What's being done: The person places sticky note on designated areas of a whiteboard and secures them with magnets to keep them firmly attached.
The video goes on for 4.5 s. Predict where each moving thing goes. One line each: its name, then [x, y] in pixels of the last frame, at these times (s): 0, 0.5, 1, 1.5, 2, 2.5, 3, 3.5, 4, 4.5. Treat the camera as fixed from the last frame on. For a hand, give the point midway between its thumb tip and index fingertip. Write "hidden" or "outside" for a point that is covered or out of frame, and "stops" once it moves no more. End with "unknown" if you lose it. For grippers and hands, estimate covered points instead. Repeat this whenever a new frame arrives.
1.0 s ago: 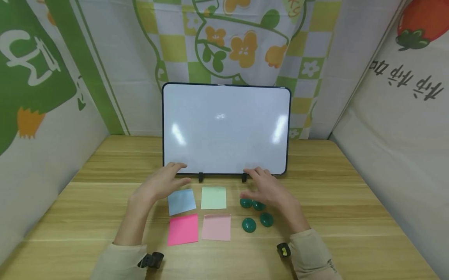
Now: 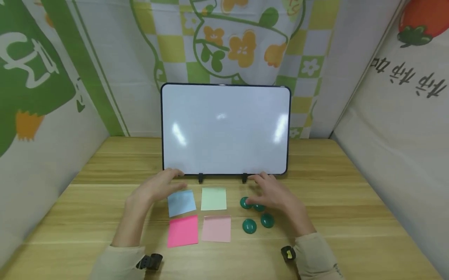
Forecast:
left hand: [180, 178] [180, 181] [179, 183] [176, 188] [175, 192] [173, 192] [171, 192] stops
right hand: [240, 188] [241, 191] [241, 194] [241, 198] stops

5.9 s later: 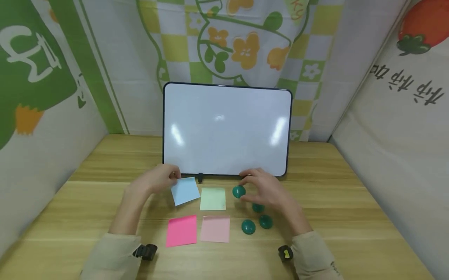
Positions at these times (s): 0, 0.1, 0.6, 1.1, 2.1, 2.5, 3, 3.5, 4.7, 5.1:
light blue sticky note: [185, 191] [186, 189] [191, 169] [196, 160] [193, 140] [190, 137] [189, 136] stops
round green magnet: [239, 191] [238, 189] [237, 186] [234, 181] [232, 182] [228, 181] [225, 177] [220, 166] [200, 139] [196, 133]
left hand: [173, 180] [174, 177] [180, 159] [185, 150] [182, 130] [180, 127] stops
right hand: [233, 192] [233, 190] [232, 186] [229, 182] [227, 182] [224, 182] [220, 177] [216, 166] [197, 139] [192, 134]

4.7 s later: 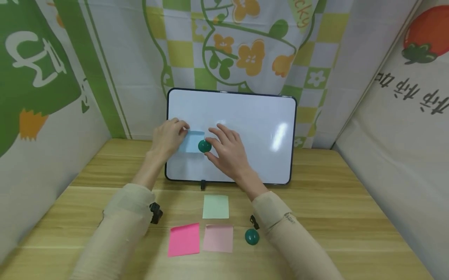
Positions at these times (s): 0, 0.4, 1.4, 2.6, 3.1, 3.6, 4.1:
round green magnet: [204, 145] [199, 139] [196, 135] stops
right hand: [201, 146] [196, 140] [192, 136] [189, 132] [189, 132] [191, 134] [194, 134]

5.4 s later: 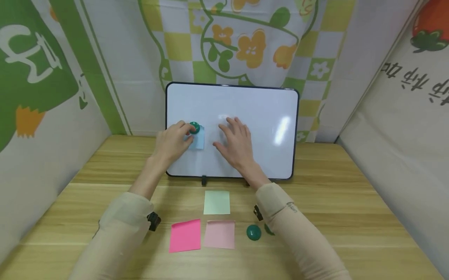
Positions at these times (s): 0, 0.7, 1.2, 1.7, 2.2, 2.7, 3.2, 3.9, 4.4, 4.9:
left hand: [189, 136] [197, 148] [203, 154] [210, 162] [211, 167] [212, 171] [212, 174] [213, 183] [213, 188] [210, 191]
right hand: [212, 135] [219, 141] [226, 145] [233, 154] [234, 158] [239, 164] [244, 175] [252, 189] [254, 200] [256, 206]

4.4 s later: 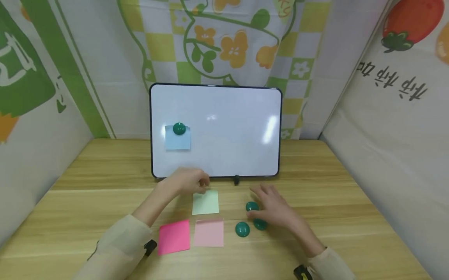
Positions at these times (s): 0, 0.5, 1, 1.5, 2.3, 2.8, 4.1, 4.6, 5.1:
round green magnet: [252, 208] [252, 208] [252, 208] [253, 208] [253, 209] [253, 207] [249, 204] [246, 197] [243, 194]
right hand: [243, 198] [244, 204] [244, 205] [244, 205] [245, 208] [245, 207] [241, 204] [240, 197] [237, 194]

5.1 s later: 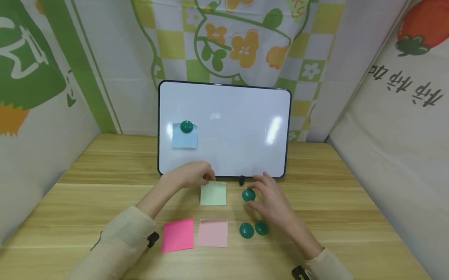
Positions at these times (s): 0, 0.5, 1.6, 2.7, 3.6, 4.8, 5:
light green sticky note: [213, 194] [215, 189] [216, 169] [215, 156] [217, 141] [211, 136] [209, 136]
round green magnet: [248, 195] [244, 188] [233, 171] [229, 164] [225, 161] [216, 144] [217, 138]
left hand: [205, 181] [207, 178] [208, 159] [207, 147] [209, 131] [204, 124] [203, 124]
right hand: [242, 195] [237, 190] [226, 172] [223, 166] [219, 163] [211, 145] [212, 138]

